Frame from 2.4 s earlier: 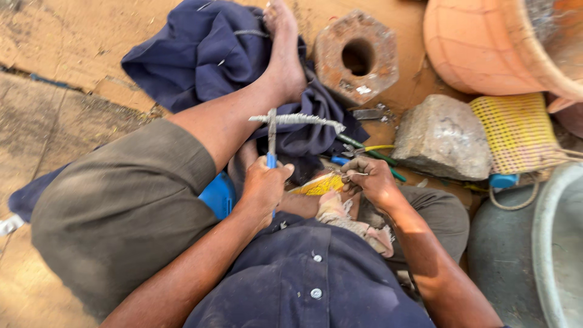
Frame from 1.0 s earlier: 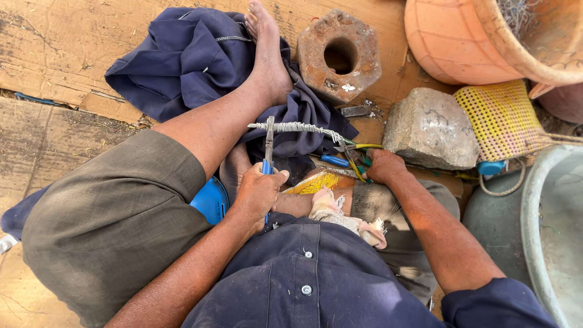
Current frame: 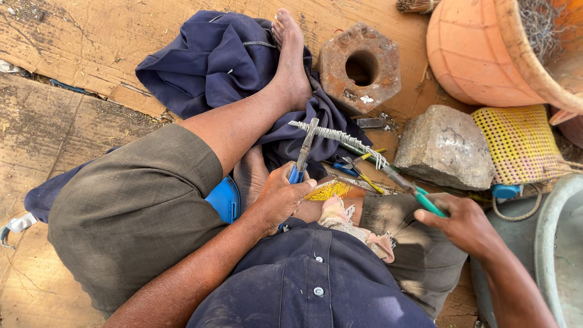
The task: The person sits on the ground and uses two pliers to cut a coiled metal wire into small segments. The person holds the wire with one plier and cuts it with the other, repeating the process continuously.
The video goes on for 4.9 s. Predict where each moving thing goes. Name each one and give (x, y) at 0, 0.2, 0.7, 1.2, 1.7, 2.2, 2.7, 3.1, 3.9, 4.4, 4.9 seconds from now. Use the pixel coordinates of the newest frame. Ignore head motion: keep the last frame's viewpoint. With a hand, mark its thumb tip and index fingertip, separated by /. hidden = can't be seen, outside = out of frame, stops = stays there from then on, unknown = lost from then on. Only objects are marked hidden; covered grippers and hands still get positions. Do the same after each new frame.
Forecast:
blue-handled pliers: (300, 164) (305, 163) (319, 171) (327, 184) (327, 190) (322, 191) (319, 183) (300, 170) (316, 178) (328, 190) (326, 196)
green-handled pliers: (414, 190) (442, 197) (399, 249) (435, 246) (444, 242) (440, 237) (410, 241) (377, 223) (438, 254) (423, 285) (421, 265)
coiled metal wire: (341, 137) (348, 138) (368, 166) (378, 185) (377, 188) (373, 193) (366, 172) (342, 150) (359, 168) (373, 192) (376, 190)
left hand: (314, 183)/(307, 185) (318, 184)/(311, 185) (329, 197)/(328, 191) (337, 208)/(329, 211) (335, 214)/(329, 215) (329, 214)/(320, 218) (321, 210)/(320, 207) (299, 187)/(293, 166) (311, 199)/(302, 179) (323, 214)/(318, 202) (319, 226)/(324, 212)
right hand: (416, 214)/(427, 201) (443, 228)/(443, 210) (403, 289)/(391, 262) (432, 281)/(436, 251) (442, 278)/(446, 248) (451, 276)/(455, 243) (402, 255)/(403, 259) (400, 238)/(378, 249) (432, 285)/(451, 284) (395, 216)/(394, 202) (402, 201)/(401, 198)

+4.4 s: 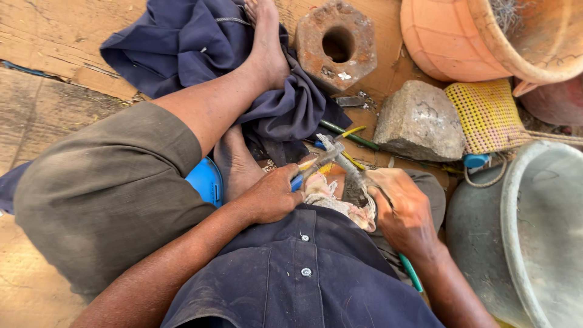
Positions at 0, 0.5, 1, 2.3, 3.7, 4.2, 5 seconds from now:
blue-handled pliers: (308, 170) (306, 176) (299, 164) (294, 154) (313, 166) (303, 157) (296, 150)
green-handled pliers: (399, 251) (390, 235) stops
coiled metal wire: (351, 169) (354, 169) (341, 149) (329, 132) (356, 157) (341, 139) (333, 134)
left hand: (303, 193)/(298, 184) (300, 205)/(304, 192) (298, 184)/(294, 180) (294, 178)/(283, 164) (298, 191)/(295, 169) (302, 188)/(306, 179) (295, 181)/(290, 169)
right hand: (372, 190)/(371, 177) (378, 179)/(378, 176) (356, 171)/(346, 171) (342, 166)/(331, 160) (368, 165)/(367, 170) (356, 155)/(355, 149) (329, 175)/(340, 159)

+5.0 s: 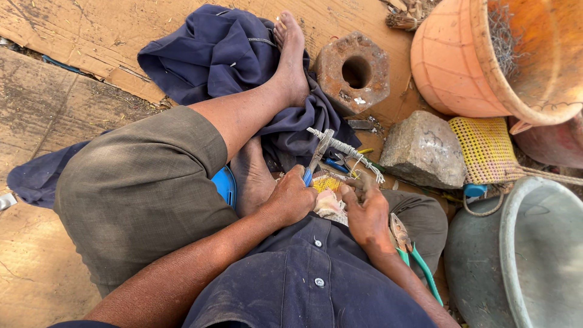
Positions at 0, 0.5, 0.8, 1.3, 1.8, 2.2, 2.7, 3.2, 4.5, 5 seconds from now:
blue-handled pliers: (313, 164) (315, 167) (318, 167) (320, 174) (318, 169) (324, 176) (322, 182) (324, 186) (313, 179) (303, 177)
green-handled pliers: (407, 250) (407, 250) (407, 250) (407, 250) (407, 250) (410, 254) (442, 248) (437, 237) (391, 222) (411, 240)
coiled metal wire: (350, 151) (348, 157) (352, 153) (362, 162) (362, 159) (371, 174) (371, 184) (370, 188) (359, 166) (345, 147)
left hand: (311, 194)/(305, 181) (314, 195)/(304, 184) (313, 193)/(304, 179) (321, 203)/(315, 195) (315, 204)/(322, 191) (326, 206)/(325, 197) (320, 208)/(319, 200) (320, 211)/(327, 193) (312, 210)/(317, 206) (309, 198)/(314, 197)
right hand: (345, 190)/(355, 176) (348, 181)/(355, 171) (385, 162)/(375, 171) (383, 180)/(380, 192) (397, 195)/(387, 199) (388, 269)/(417, 264) (425, 277)/(429, 266) (433, 265)/(428, 235) (400, 249)/(381, 248) (400, 266)/(417, 258)

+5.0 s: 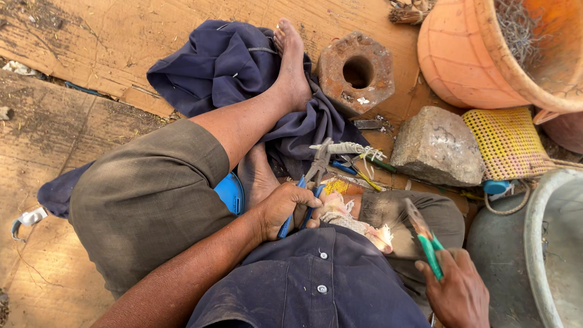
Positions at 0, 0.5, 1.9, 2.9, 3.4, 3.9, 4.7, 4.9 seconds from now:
green-handled pliers: (426, 239) (440, 260) (440, 260) (360, 190) (388, 199) (389, 202) (385, 204) (384, 205)
coiled metal wire: (349, 149) (357, 160) (353, 155) (346, 143) (351, 150) (355, 153) stops
left hand: (316, 202)/(321, 200) (318, 209)/(327, 211) (319, 200)/(323, 206) (316, 190)/(319, 196) (318, 194)/(321, 203) (321, 197)/(325, 203) (320, 195)/(324, 202) (319, 196)/(318, 205)
right hand: (418, 267)/(436, 258) (373, 210)/(386, 185) (367, 161)/(367, 159) (377, 231)/(363, 208) (391, 236)/(374, 218) (389, 231)/(372, 211) (394, 234)/(376, 212) (393, 235)/(375, 215)

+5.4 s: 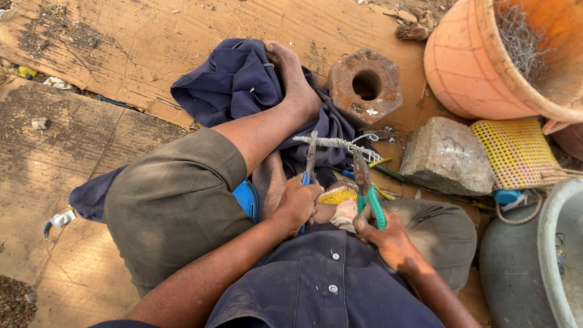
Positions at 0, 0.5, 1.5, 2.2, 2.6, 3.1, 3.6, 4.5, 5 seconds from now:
blue-handled pliers: (310, 170) (320, 169) (323, 173) (321, 168) (316, 163) (314, 158) (305, 159) (312, 156) (303, 152)
green-handled pliers: (366, 191) (409, 199) (406, 202) (413, 190) (416, 177) (414, 195) (379, 217) (380, 195) (384, 223)
coiled metal wire: (337, 143) (358, 148) (367, 161) (355, 155) (362, 149) (349, 145) (341, 141) (350, 137) (338, 128)
left hand: (319, 188)/(316, 193) (313, 182)/(306, 169) (316, 205)/(320, 198) (307, 188)/(305, 172) (311, 198)/(308, 190) (301, 183)/(299, 164) (307, 185)/(304, 179) (314, 190)/(312, 180) (307, 178)/(306, 171)
right hand: (354, 225)/(362, 230) (408, 238)/(414, 238) (404, 242)/(406, 238) (426, 239)/(428, 227) (426, 212)/(418, 206) (425, 241)/(424, 229) (391, 251)/(390, 244) (390, 230)/(383, 225) (389, 252)/(394, 252)

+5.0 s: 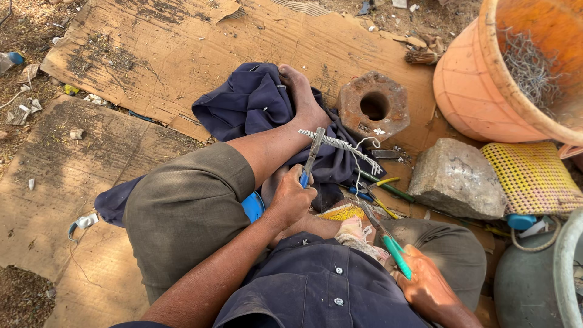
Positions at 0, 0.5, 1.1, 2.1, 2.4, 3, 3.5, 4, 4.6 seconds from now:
blue-handled pliers: (308, 167) (318, 172) (332, 192) (329, 201) (330, 191) (312, 174) (324, 174) (329, 176) (316, 167)
green-handled pliers: (387, 240) (421, 246) (438, 232) (436, 244) (403, 237) (348, 200) (422, 210) (448, 168) (362, 215)
coiled metal wire: (343, 145) (360, 160) (373, 191) (374, 203) (376, 184) (341, 144) (363, 154) (380, 162) (345, 143)
left hand: (312, 192)/(310, 185) (323, 201)/(322, 192) (328, 215)/(328, 206) (318, 229)/(324, 221) (327, 221)/(339, 212) (324, 195)/(320, 191) (311, 184)/(308, 173) (328, 209)/(333, 197) (320, 192)/(318, 187)
right hand: (392, 270)/(397, 270) (415, 272)/(417, 243) (457, 270)/(441, 232) (447, 276)/(451, 266) (408, 275)/(411, 283) (363, 236)/(355, 243) (429, 254)/(435, 264) (466, 209)/(477, 201) (358, 253)/(358, 258)

